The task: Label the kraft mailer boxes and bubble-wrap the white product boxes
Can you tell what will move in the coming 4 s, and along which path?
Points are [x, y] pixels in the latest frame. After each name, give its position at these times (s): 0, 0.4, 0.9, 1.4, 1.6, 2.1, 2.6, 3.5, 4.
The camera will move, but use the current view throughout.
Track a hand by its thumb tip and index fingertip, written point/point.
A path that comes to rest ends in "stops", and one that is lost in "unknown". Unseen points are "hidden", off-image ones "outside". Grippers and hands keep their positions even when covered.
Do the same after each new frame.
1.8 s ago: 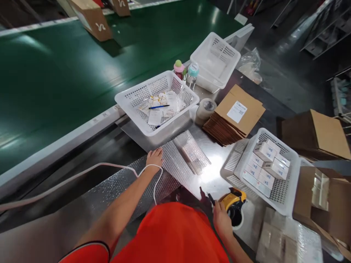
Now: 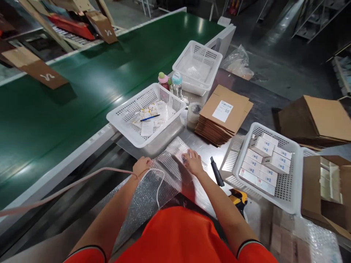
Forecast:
yellow tape dispenser: [237, 202] [237, 202] [237, 202] [237, 202] [237, 202] [234, 211] [212, 187] [188, 178] [191, 182]
bubble-wrapped product boxes: [183, 154] [183, 154] [182, 153] [179, 157] [179, 158] [178, 160] [178, 158] [179, 157] [179, 160]
long bubble wrap sheet: [140, 197] [133, 192] hidden hidden hidden hidden hidden hidden hidden
left hand: [153, 161]/[153, 164] [148, 162]/[146, 159] unknown
right hand: [186, 163]/[184, 155] [186, 163]/[183, 155] [187, 163]/[184, 155] [178, 171]/[180, 160] [185, 174]/[185, 167] [226, 216]/[231, 218] [210, 186]/[208, 189] [191, 178]/[192, 184] [196, 185]/[197, 192]

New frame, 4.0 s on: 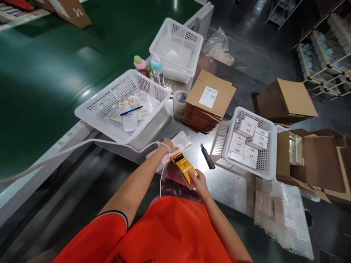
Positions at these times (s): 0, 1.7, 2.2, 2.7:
yellow tape dispenser: [184, 168] [210, 179] [244, 196] [250, 207]
bubble-wrapped product boxes: [170, 150] [171, 150] [181, 150] [211, 174]
left hand: [176, 148]/[169, 140] [179, 160]/[171, 137] [188, 150]/[183, 140] [215, 174]/[214, 167]
right hand: [189, 171]/[191, 177] [208, 173]/[208, 180] [223, 188]/[231, 183] [213, 183]/[220, 164]

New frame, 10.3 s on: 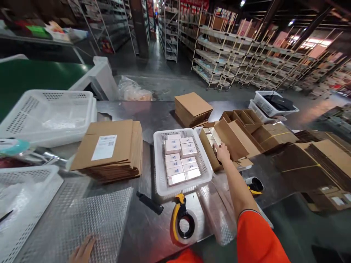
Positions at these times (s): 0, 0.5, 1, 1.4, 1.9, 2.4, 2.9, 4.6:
long white product box: [216, 148] [218, 151] [139, 191] [90, 227] [103, 225] [100, 230] stops
white product box: hidden hidden hidden hidden hidden [168, 162] [185, 154] hidden
right hand: [219, 150]/[215, 144] [222, 155]/[220, 151] [136, 190]/[141, 178] [81, 245]/[84, 240] [96, 243]/[93, 238] [164, 164]/[164, 157] [190, 153]/[185, 148] unknown

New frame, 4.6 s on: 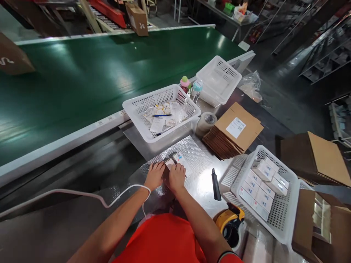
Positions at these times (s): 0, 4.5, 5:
long bubble wrap sheet: [154, 183] [124, 208] [125, 207]
long white product box: [171, 164] [177, 164] [178, 165]

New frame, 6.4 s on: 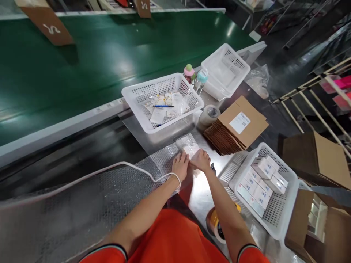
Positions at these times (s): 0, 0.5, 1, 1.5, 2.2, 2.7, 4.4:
black utility knife: [213, 169] [213, 169] [213, 169] [213, 169] [198, 166] [167, 154] [216, 179]
long bubble wrap sheet: [129, 186] [131, 184] [131, 184] [131, 184] [131, 184] [131, 184] [141, 182]
long white product box: [187, 151] [175, 159] [186, 155] [186, 155] [186, 155] [186, 155] [198, 155]
white product box: [191, 150] [179, 160] [190, 155] [190, 155] [190, 155] [190, 155] [200, 155]
left hand: [183, 166]/[188, 155] [163, 176]/[167, 169] [165, 174]/[170, 165] [171, 174]/[176, 161] [165, 165]/[167, 152] [161, 163]/[166, 151] [179, 155]/[176, 153]
right hand: [191, 158]/[200, 150] [175, 166]/[176, 160] [175, 165]/[175, 154] [187, 161]/[191, 151] [197, 172]/[197, 164] [170, 163]/[172, 154] [186, 163]/[190, 153]

